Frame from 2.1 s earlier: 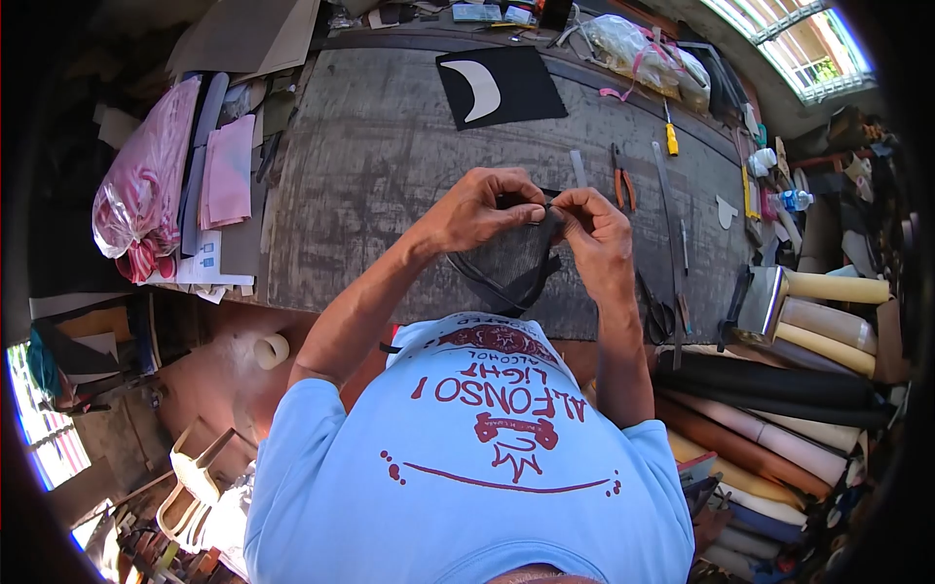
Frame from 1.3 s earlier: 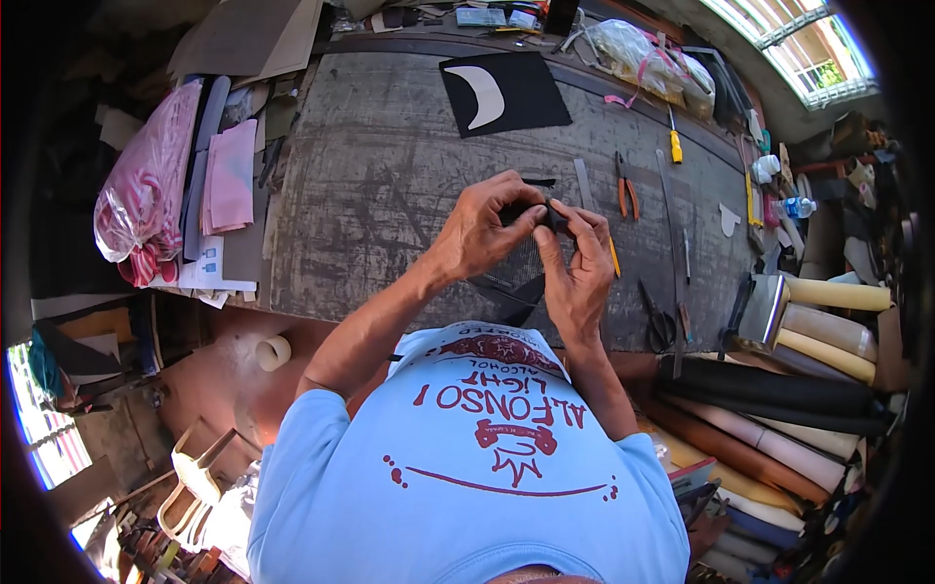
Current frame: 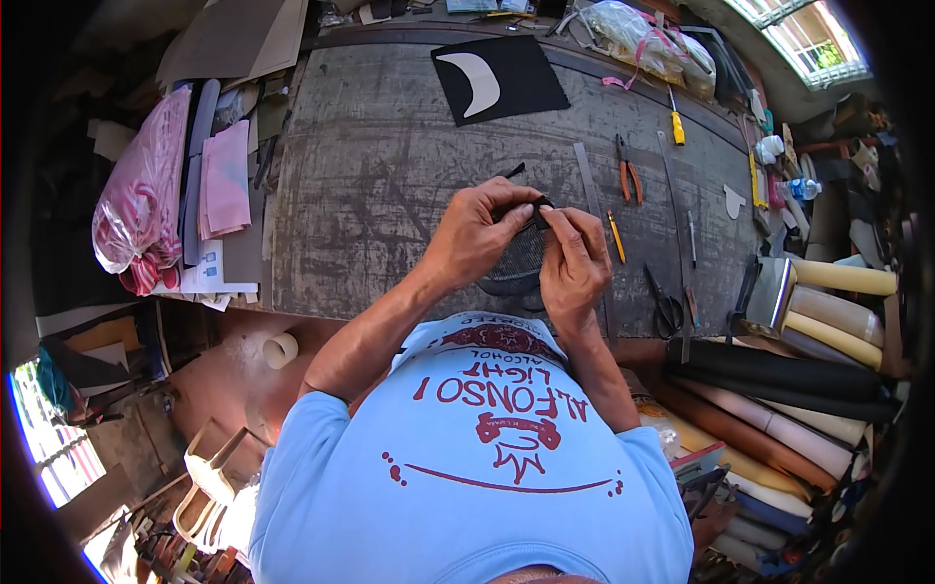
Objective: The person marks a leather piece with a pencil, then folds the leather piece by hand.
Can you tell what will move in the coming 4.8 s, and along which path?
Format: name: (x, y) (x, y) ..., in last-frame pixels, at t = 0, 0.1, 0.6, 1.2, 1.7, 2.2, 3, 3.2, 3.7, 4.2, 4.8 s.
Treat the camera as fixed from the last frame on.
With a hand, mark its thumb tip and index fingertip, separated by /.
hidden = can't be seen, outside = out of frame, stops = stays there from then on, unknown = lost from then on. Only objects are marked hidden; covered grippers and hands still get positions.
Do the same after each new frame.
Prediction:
left hand: (531, 212)/(539, 202) (531, 217)/(542, 204) (534, 226)/(540, 205) (536, 223)/(539, 206) (535, 224)/(538, 212) (528, 210)/(529, 204) (520, 208)/(522, 207) (518, 200)/(522, 203) (520, 201)/(523, 198) (515, 198)/(521, 197) (515, 195)/(520, 193)
right hand: (549, 223)/(549, 208) (550, 223)/(549, 206) (550, 225)/(547, 209) (548, 224)/(551, 211) (546, 228)/(552, 211) (555, 232)/(555, 228) (551, 233)/(559, 235) (550, 229)/(556, 233) (545, 237)/(553, 232) (537, 235)/(540, 231) (533, 230)/(535, 222)

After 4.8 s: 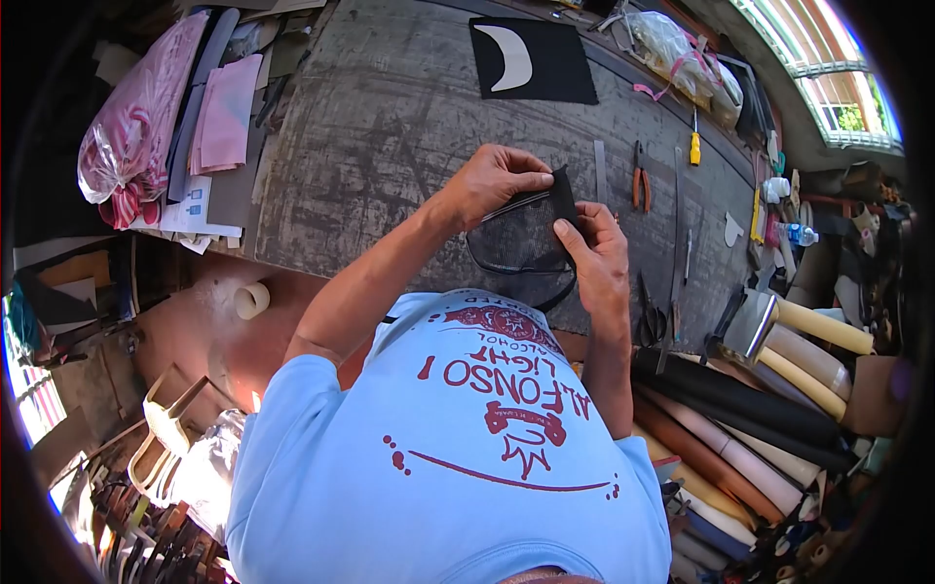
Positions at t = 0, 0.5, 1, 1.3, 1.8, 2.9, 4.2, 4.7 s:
black mesh piece with leather strips: (526, 238) (534, 234) (546, 236) (546, 239) (547, 242) (507, 258) (480, 223) (482, 229)
left hand: (550, 181)/(553, 179) (548, 193)/(556, 184) (546, 202)/(552, 188) (561, 202)/(565, 193) (567, 205)/(574, 189) (499, 195)/(502, 182) (492, 160)/(503, 159) (486, 166)/(505, 165)
right hand: (561, 219)/(563, 212) (583, 209)/(568, 209) (589, 211)/(573, 209) (593, 205)/(574, 202) (579, 206)/(566, 202) (558, 222)/(556, 214) (507, 220)/(515, 178) (502, 206)/(516, 174)

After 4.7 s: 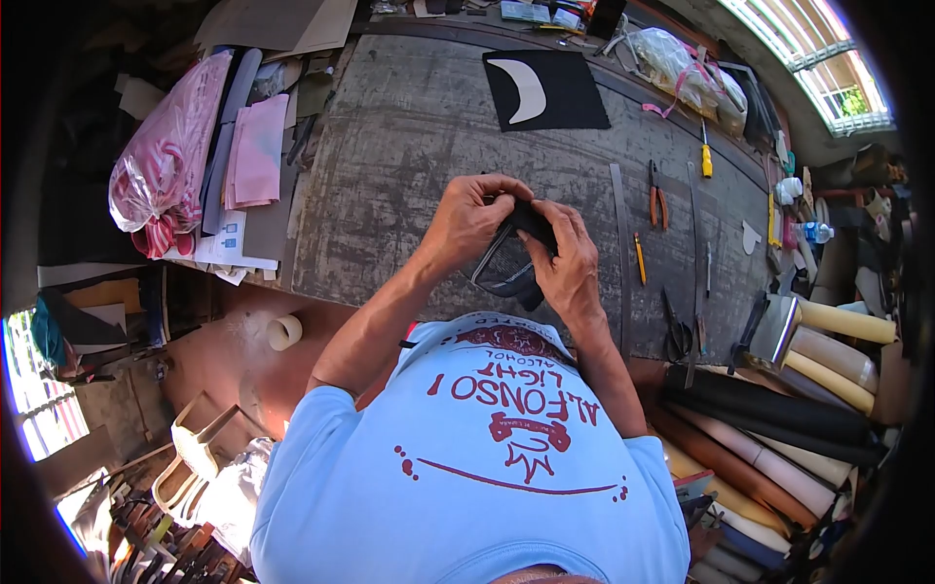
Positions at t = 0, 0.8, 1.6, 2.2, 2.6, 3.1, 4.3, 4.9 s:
black mesh piece with leather strips: (511, 255) (524, 265) (519, 275) (522, 275) (527, 272) (532, 269) (518, 272) (529, 271)
left hand: (511, 198)/(528, 197) (519, 224)/(534, 205) (514, 234)/(523, 221) (524, 239)/(533, 232) (521, 233)/(530, 225) (521, 237)/(531, 229) (529, 232)/(537, 223) (524, 244)/(534, 214)
right hand: (527, 234)/(538, 204) (536, 230)/(538, 216) (532, 243)/(534, 237) (543, 242)/(531, 245) (548, 235)/(538, 231) (559, 234)/(544, 237) (536, 246)/(544, 228) (545, 237)/(547, 231)

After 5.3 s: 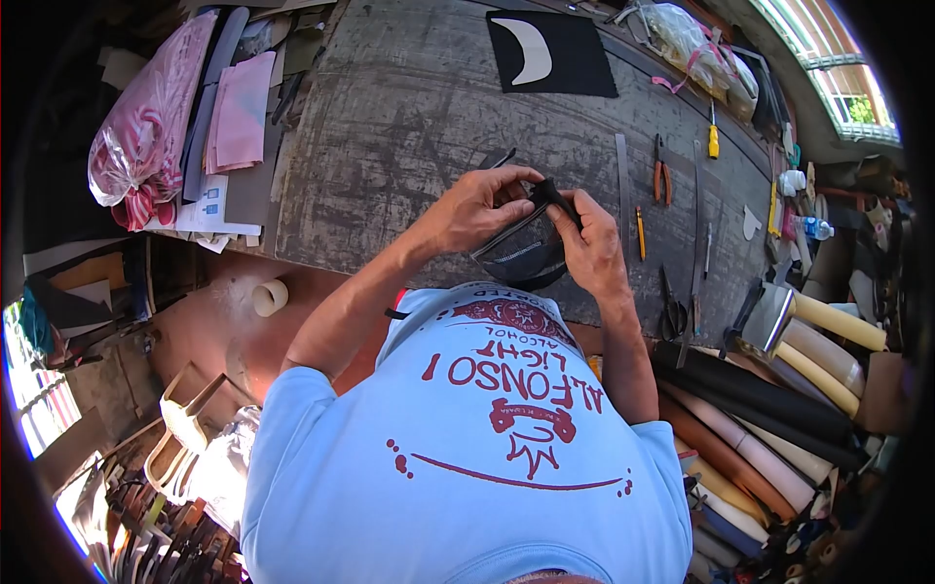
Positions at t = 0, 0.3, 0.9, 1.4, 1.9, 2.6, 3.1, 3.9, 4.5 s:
black mesh piece with leather strips: (526, 242) (525, 245) (523, 249) (527, 254) (526, 263) (543, 279) (542, 274) (526, 284) (533, 275)
left hand: (531, 210)/(540, 184) (532, 212)/(541, 196) (531, 212)/(536, 211) (533, 213)/(533, 208) (528, 231)/(533, 228) (535, 243)/(532, 240) (546, 235)/(544, 222) (535, 245)/(540, 240) (533, 235)/(540, 229)
right hand: (552, 208)/(554, 205) (552, 212)/(552, 212) (549, 220)/(551, 220) (548, 220)/(550, 219) (553, 225)/(549, 231) (574, 244)/(567, 231) (557, 249)/(562, 236) (549, 264)/(556, 245) (562, 247)/(570, 222)

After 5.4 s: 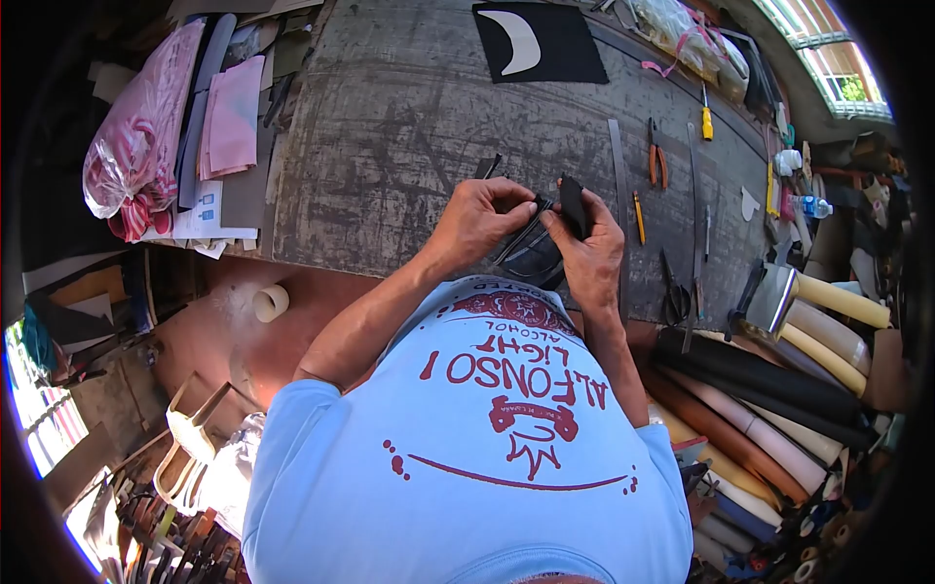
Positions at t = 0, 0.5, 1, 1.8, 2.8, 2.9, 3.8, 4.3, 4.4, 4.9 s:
left hand: (533, 208)/(535, 203) (535, 219)/(543, 205) (538, 222)/(546, 209) (537, 211)/(546, 203) (550, 209)/(550, 198) (550, 210)/(551, 201) (536, 195)/(543, 194) (535, 204)/(547, 195) (540, 205)/(548, 196) (541, 192)/(547, 194)
right hand: (545, 217)/(565, 189) (547, 216)/(562, 192) (552, 211)/(551, 197) (561, 198)/(560, 199) (563, 192)/(560, 193) (563, 193)/(559, 194) (563, 202)/(564, 184) stops

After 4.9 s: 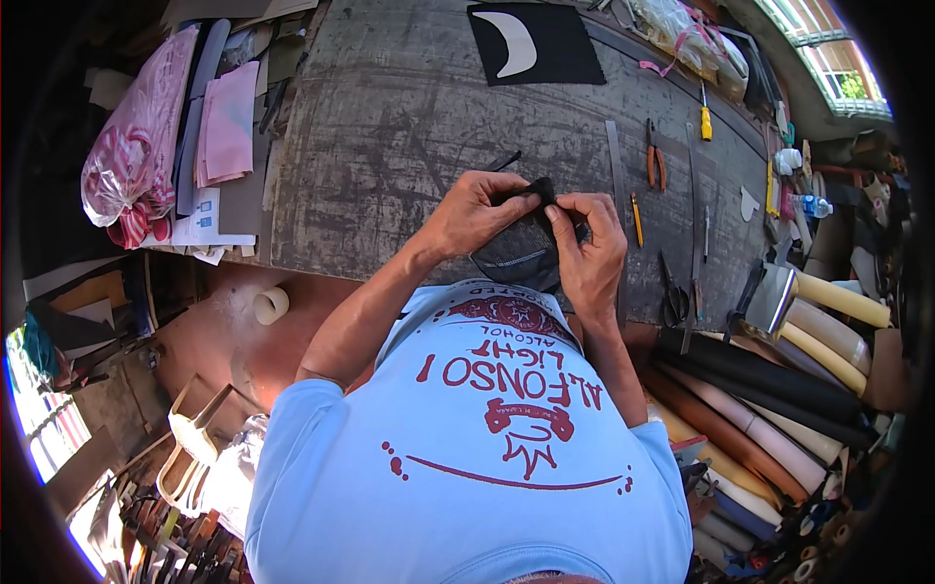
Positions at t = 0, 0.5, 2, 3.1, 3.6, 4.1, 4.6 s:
black mesh piece with leather strips: (520, 244) (520, 242) (520, 246) (527, 226) (556, 192) (550, 172) (551, 188)
left hand: (534, 202)/(541, 204) (530, 200)/(542, 202) (519, 201)/(533, 198) (568, 202)/(569, 181) (548, 205)/(547, 173) (566, 237)/(604, 210) (565, 269)/(610, 246)
right hand: (554, 212)/(562, 201) (553, 212)/(562, 197) (550, 233)/(552, 212) (580, 203)/(580, 187) (591, 196)/(590, 180) (603, 208)/(612, 192) (616, 239)/(630, 219)

